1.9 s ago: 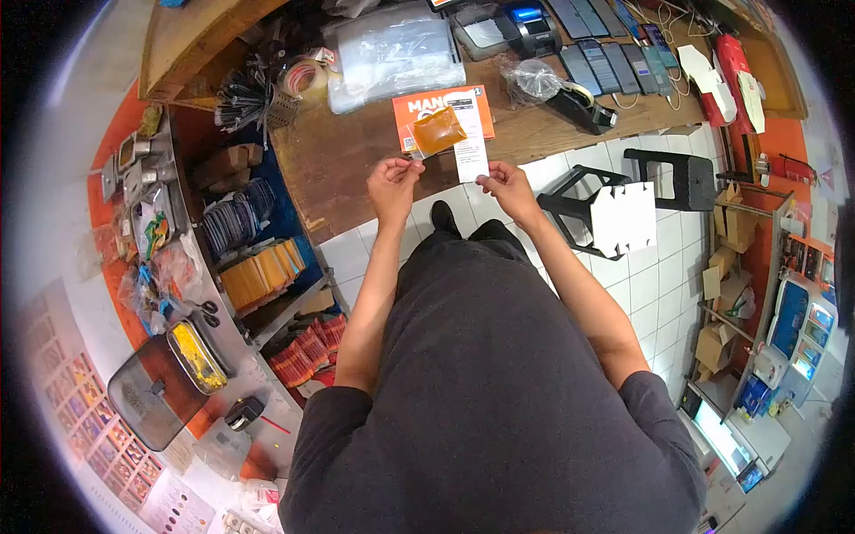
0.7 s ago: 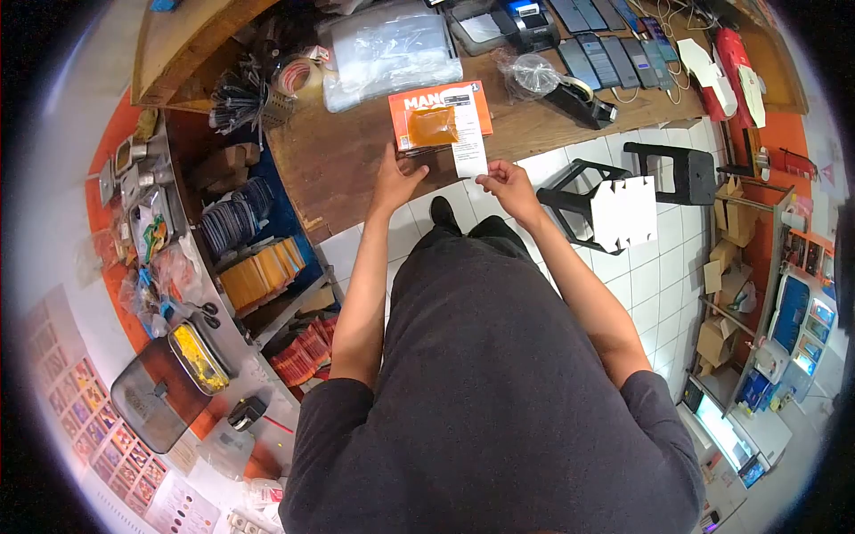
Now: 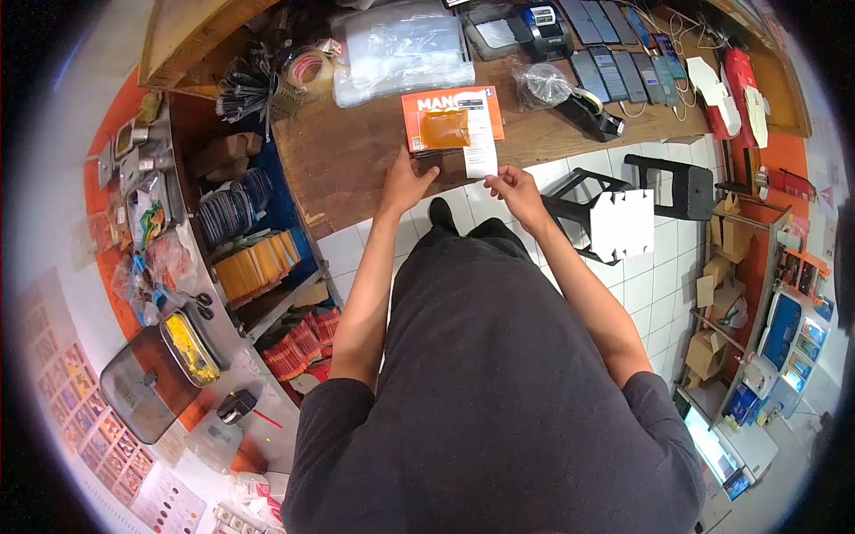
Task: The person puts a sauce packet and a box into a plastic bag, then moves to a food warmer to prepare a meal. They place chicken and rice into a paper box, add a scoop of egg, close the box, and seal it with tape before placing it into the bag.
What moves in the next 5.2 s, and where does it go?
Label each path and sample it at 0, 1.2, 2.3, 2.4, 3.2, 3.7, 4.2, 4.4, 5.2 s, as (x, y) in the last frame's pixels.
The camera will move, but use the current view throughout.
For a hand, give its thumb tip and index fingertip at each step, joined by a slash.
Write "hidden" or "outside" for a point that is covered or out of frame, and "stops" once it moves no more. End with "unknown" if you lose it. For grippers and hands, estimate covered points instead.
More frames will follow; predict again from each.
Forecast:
clear plastic carrier bag: hidden hidden (411, 48) (412, 49) (406, 7) (358, 48) (445, 177) (557, 249) (476, 247)
white printed receipt: (477, 138) (495, 129) (493, 115) stops
left hand: (436, 165)/(417, 138) (443, 163)/(416, 140) (399, 66)/(395, 58) (401, 64)/(396, 56) (373, 5)/(365, 1) (323, 103)/(279, 71) (434, 257)/(394, 243) (566, 370)/(498, 374) (381, 340)/(342, 360)
right hand: (488, 177)/(487, 177) (505, 172)/(503, 169) (576, 202)/(570, 199) (578, 205)/(573, 203) (589, 140)/(584, 136) (646, 106)/(648, 97) (645, 90)/(653, 81) (627, 70)/(624, 60) (534, 203)/(530, 209)

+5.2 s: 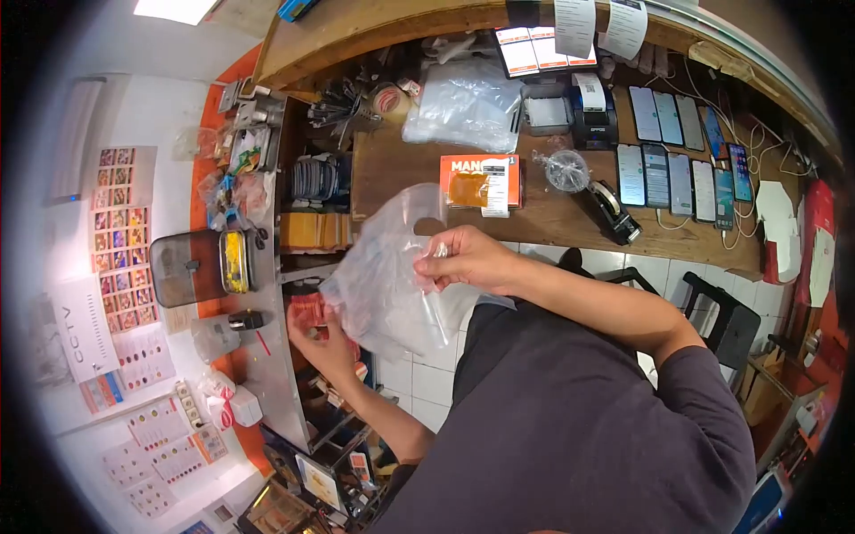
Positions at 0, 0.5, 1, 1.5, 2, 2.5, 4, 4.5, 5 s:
clear plastic carrier bag: (394, 278) (369, 241) (342, 208) (368, 212) (365, 221) (362, 224) (352, 248) (357, 217) (363, 218)
left hand: (322, 307)/(297, 305) (340, 269)/(327, 278) (296, 237)/(283, 228) (369, 225)/(357, 209) (346, 218)/(336, 205) (334, 224)/(331, 223) (343, 256)/(324, 250) (331, 234)/(319, 222) (342, 221)/(307, 188)
right hand: (420, 262)/(422, 265) (382, 253)/(398, 248) (366, 205)/(368, 202) (363, 203)/(386, 201) (385, 226)/(394, 214) (392, 220)/(391, 219) (347, 215)/(379, 214) (390, 180)/(406, 170) (392, 194)/(389, 182)

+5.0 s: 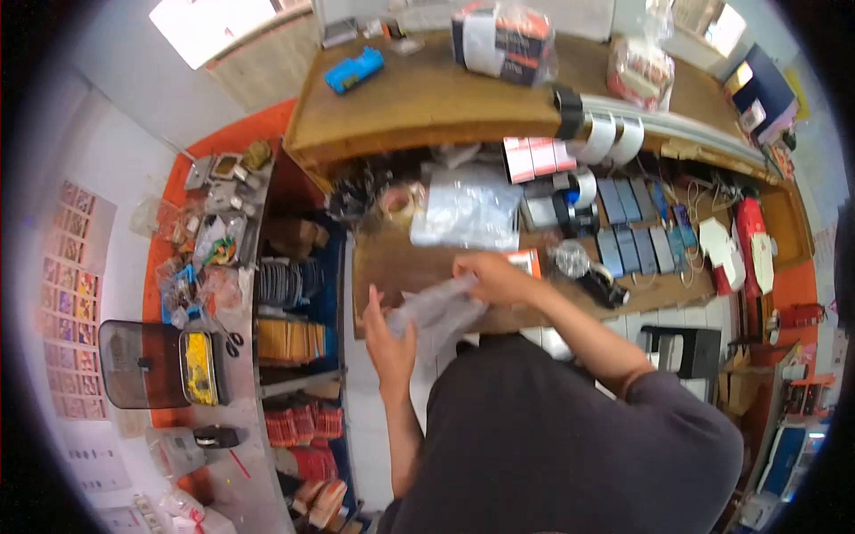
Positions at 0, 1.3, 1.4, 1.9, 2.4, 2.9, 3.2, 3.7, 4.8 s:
orange Mang Katsu box with label: (514, 263) (498, 259) (491, 235) (480, 211) (480, 211) (480, 211) (480, 211) (480, 211) (447, 212)
orange Mang Katsu box: hidden (491, 245) (491, 245) (485, 250) (527, 201) (476, 277) (478, 296) (469, 296) (469, 296)
orange sauce packet: (496, 284) (496, 284) (485, 252) (471, 216) (471, 216) (471, 216) (471, 216) (467, 215) hidden
clear plastic carrier bag: (436, 314) (414, 326) (414, 326) (410, 319) (468, 259) (495, 279) (482, 290) (467, 295) (462, 285)
left hand: (402, 320)/(368, 282) (368, 373)/(355, 343) (367, 374)/(356, 342) (376, 372)/(358, 338) (443, 293)/(428, 247) (454, 327)/(451, 284) (441, 321)/(428, 280) (432, 321)/(411, 291) (435, 314)/(419, 280)
right hand: (464, 289)/(461, 276) (498, 287)/(487, 228) (492, 259)/(482, 202) (481, 280)/(467, 230) (541, 247)/(550, 180) (484, 316)/(487, 255) (470, 306)/(458, 279) (476, 225)/(473, 207) (469, 241)/(464, 177)

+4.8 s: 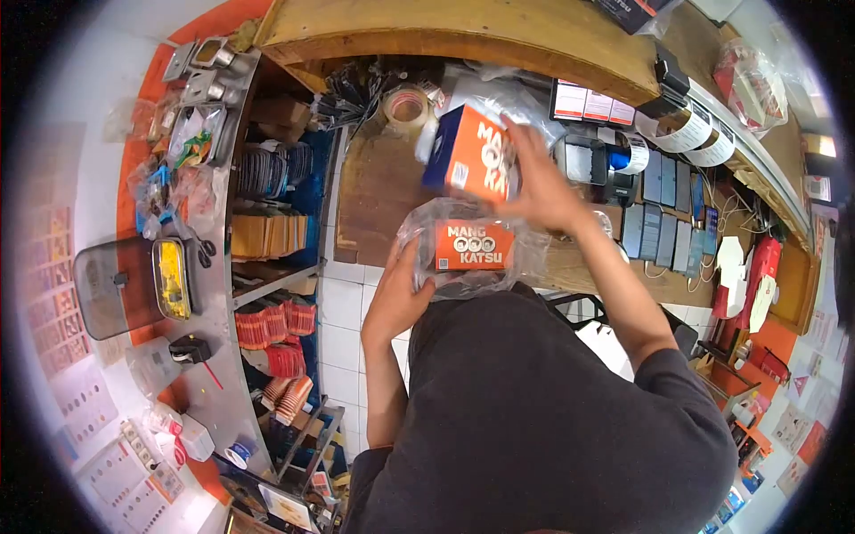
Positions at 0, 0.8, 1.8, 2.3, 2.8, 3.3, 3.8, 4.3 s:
orange Mang Katsu box with label: (473, 155) (468, 260) (488, 246) (463, 245) stops
orange sauce packet: hidden (471, 199) (471, 199) (471, 199) (471, 199) (458, 197) (426, 187) (431, 233)
clear plastic carrier bag: (470, 248) (460, 263) (483, 247) (460, 248) (466, 254) (458, 250) (458, 257) (447, 257)
white printed receipt: (524, 152) (524, 152) (512, 247) (487, 247) (487, 248) (487, 248) (487, 248) hidden
left hand: (430, 276)/(418, 231) (374, 298)/(378, 262) (450, 250)/(443, 232) (384, 261)/(377, 245) (398, 285)/(381, 264) (417, 289)/(415, 255) (411, 271)/(386, 214) (411, 285)/(378, 223)
right hand: (492, 200)/(507, 115) (538, 231)/(554, 210) (519, 232)/(512, 225) (535, 256)/(532, 235) (529, 187)/(532, 193) (453, 186)/(447, 178) (454, 188)/(457, 180) (445, 229)/(448, 220)

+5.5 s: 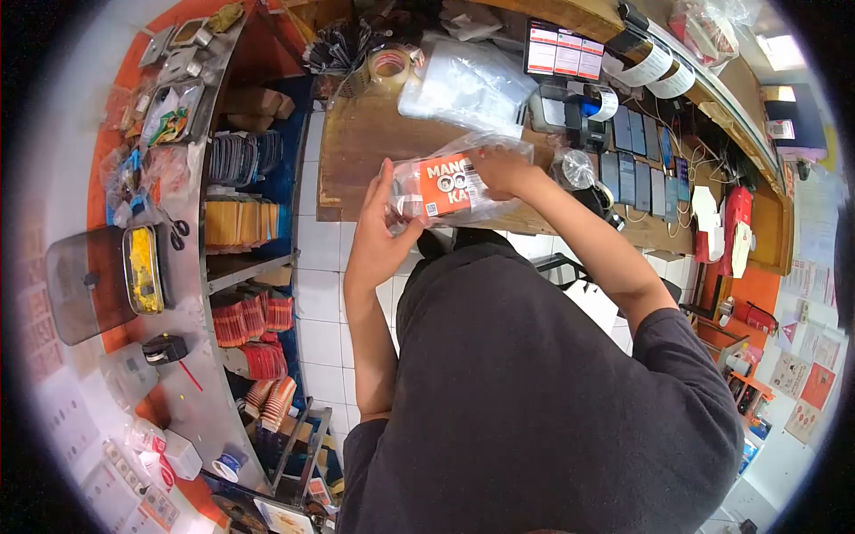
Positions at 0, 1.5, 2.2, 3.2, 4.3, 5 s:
orange Mang Katsu box with label: (454, 184) (439, 192) stops
clear plastic carrier bag: (457, 184) (447, 203) (448, 188) (447, 188) (447, 188) (431, 180)
clear plastic glove: hidden hidden hidden hidden (556, 118) (479, 133)
left hand: (421, 215)/(391, 158) (429, 235)/(399, 173) (418, 207)/(398, 171) unknown
right hand: (493, 175)/(469, 148) (489, 234)/(481, 219) (512, 109)/(505, 95) unknown

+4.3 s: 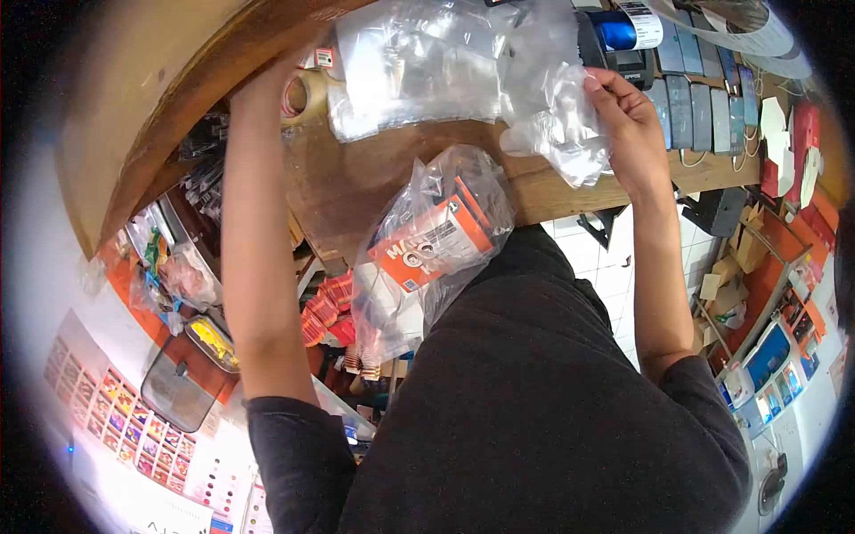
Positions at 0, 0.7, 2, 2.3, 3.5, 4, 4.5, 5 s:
orange Mang Katsu box with label: (430, 242) (430, 242) (447, 264) (474, 250) (476, 234) stops
clear plastic carrier bag: (427, 251) (406, 246) (455, 293) (485, 289) (455, 277) (444, 309) (473, 278) (477, 209)
white printed receipt: (452, 236) (452, 236) (474, 251) (500, 232) (507, 213) stops
clear plastic glove: (557, 113) (441, 171) hidden hidden hidden hidden hidden hidden
wrapped black plastic spoon: hidden hidden hidden hidden (213, 173) (203, 404) (430, 334) hidden
left hand: (329, 20)/outside (350, 325)/(319, 303) (373, 366)/(350, 348) (412, 353)/(388, 334) (205, 179)/(198, 173) (206, 411)/(198, 413) (419, 298)/(369, 266) (401, 305)/(377, 279)
right hand: (586, 82)/(574, 75) (388, 235)/(395, 222) (566, 312)/(577, 292) (576, 340)/(575, 336) (448, 328)/(430, 308) (424, 368)/(372, 350) (484, 371)/(470, 376) (458, 193)/(459, 187)

